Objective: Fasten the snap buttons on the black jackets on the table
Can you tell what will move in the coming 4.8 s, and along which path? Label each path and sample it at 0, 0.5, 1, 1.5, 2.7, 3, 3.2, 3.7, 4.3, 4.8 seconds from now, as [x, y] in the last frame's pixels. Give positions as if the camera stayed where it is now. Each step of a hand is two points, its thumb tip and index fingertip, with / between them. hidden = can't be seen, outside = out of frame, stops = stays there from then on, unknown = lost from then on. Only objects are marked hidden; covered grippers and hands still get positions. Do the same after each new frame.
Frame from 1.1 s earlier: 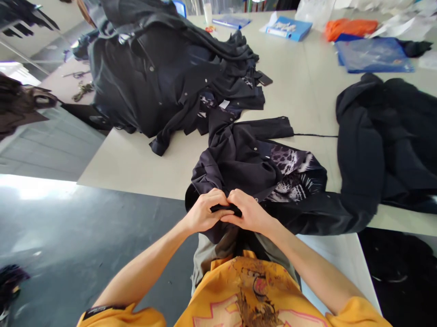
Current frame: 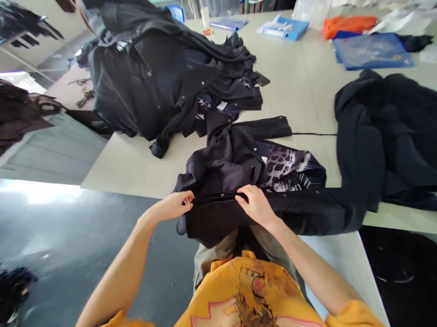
left hand: [192, 201]/[192, 201] [227, 200]/[225, 201] [228, 189]/[226, 190] [233, 209]/[237, 206] [231, 215]/[230, 217] [229, 211]/[228, 212] [230, 210]/[228, 210] [230, 211]/[227, 212] [192, 199]/[193, 198] [229, 201]/[231, 198]
right hand: [239, 197]/[239, 191] [232, 207]/[233, 216] [228, 207]/[237, 218] [237, 209]/[236, 209] [225, 218]/[232, 214] [225, 214]/[230, 211] [226, 215]/[228, 210] [226, 217]/[225, 211] [235, 201]/[231, 192] [235, 207]/[234, 212]

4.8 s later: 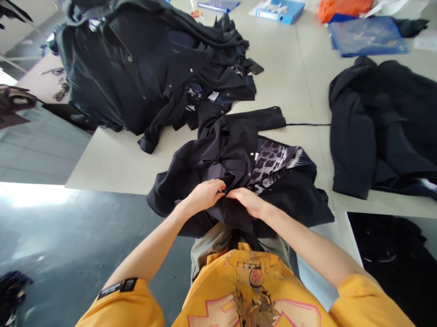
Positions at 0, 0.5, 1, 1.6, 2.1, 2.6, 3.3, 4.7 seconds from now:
left hand: [223, 194]/[225, 191] [225, 201]/[225, 201] [230, 202]/[229, 201] [227, 193]/[226, 196] [234, 213]/[231, 203] [231, 211]/[225, 212] [229, 209]/[216, 215] [229, 200]/[229, 202]
right hand: [229, 200]/[228, 205] [226, 222]/[231, 228] [227, 242]/[232, 242] [232, 204]/[234, 209] [234, 203]/[233, 206] [229, 213]/[231, 192] [220, 218]/[226, 208] [216, 210]/[221, 200]

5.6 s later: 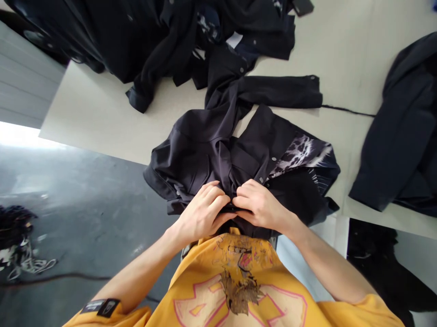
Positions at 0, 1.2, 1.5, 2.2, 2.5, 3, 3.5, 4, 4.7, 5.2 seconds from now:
black jacket with leopard-print lining: [239, 163] [236, 168] [237, 170] [228, 176] [232, 180] [234, 177] [233, 180] [232, 187] [231, 192] [234, 181]
black jacket with flap pockets: [411, 127] [411, 127] [411, 127] outside outside outside outside stops
left hand: [235, 213]/[231, 205] [200, 183]/[197, 183] [241, 191]/[245, 183] [253, 173]/[241, 173] [251, 174]/[242, 173] [247, 168]/[239, 164] [244, 164]/[233, 176] [251, 180]/[231, 184] [256, 167]/[237, 178] [261, 206]/[260, 206]
right hand: [231, 208]/[236, 209] [262, 188]/[257, 182] [246, 203]/[248, 200] [371, 202]/[388, 193] [406, 205]/[402, 198] outside [242, 215]/[239, 210] [255, 215]/[269, 222] [273, 214]/[274, 219] [273, 205]/[264, 203]

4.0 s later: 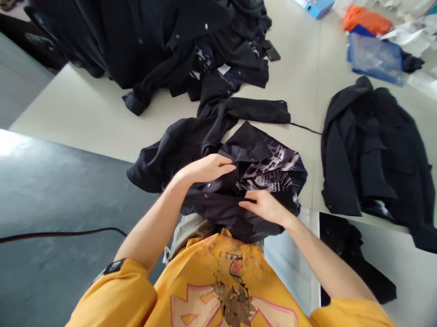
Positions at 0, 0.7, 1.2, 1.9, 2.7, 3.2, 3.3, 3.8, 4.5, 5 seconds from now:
black jacket with leopard-print lining: [220, 176] [220, 177] [222, 168] [226, 169] [226, 168] [223, 168] [224, 168] [222, 167] [225, 165] [241, 166]
left hand: [236, 168]/[220, 171] [240, 152]/[225, 160] [244, 189]/[244, 191] [248, 196]/[238, 197] [242, 203]/[232, 207] [242, 198]/[230, 203] [241, 198]/[230, 203] [241, 196]/[232, 203] [226, 194]/[220, 197] [230, 197]/[219, 202]
right hand: [240, 203]/[252, 209] [255, 197]/[255, 204] [253, 185]/[247, 188] [252, 194]/[244, 198] [238, 208]/[240, 201] [234, 205]/[240, 199] [233, 204]/[239, 199] [233, 206]/[240, 198] [242, 210]/[237, 198] [272, 197]/[266, 195]

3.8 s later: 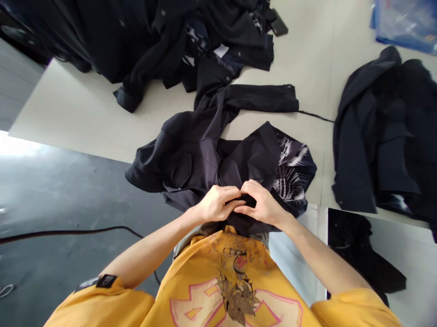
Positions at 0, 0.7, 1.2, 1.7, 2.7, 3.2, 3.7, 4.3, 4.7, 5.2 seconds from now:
black jacket with leopard-print lining: [222, 167] [225, 164] [242, 166] [235, 168] [235, 169] [231, 169] stops
left hand: [243, 200]/[233, 206] [227, 197]/[221, 199] [231, 201]/[220, 207] [261, 201]/[266, 191] [267, 193]/[272, 192] [261, 196]/[267, 196] [260, 199]/[264, 198] [267, 211]/[260, 207] [267, 213]/[254, 207] [266, 211]/[253, 207]
right hand: [234, 211]/[242, 201] [245, 210]/[239, 197] [277, 200]/[270, 198] [295, 217]/[289, 210] [268, 201]/[270, 202] [268, 199]/[279, 195] [267, 197]/[271, 177] [261, 203]/[269, 208] [261, 206]/[269, 213] [261, 203]/[268, 213]

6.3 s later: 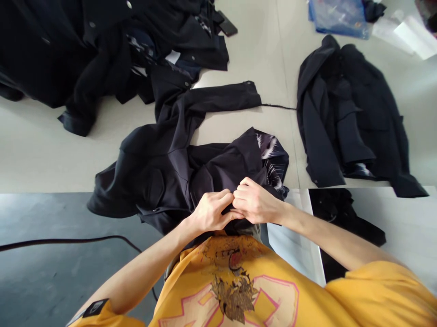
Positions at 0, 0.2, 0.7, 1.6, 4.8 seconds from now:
black jacket with leopard-print lining: [195, 176] [196, 175] [196, 175] [197, 178] [128, 171]
left hand: [241, 211]/[228, 210] [239, 208]/[226, 211] [244, 201]/[240, 195] [247, 199]/[241, 202] [223, 160]/[233, 151]
right hand: [231, 207]/[242, 209] [229, 207]/[240, 210] [239, 193]/[246, 195] [241, 201]/[244, 196] unknown

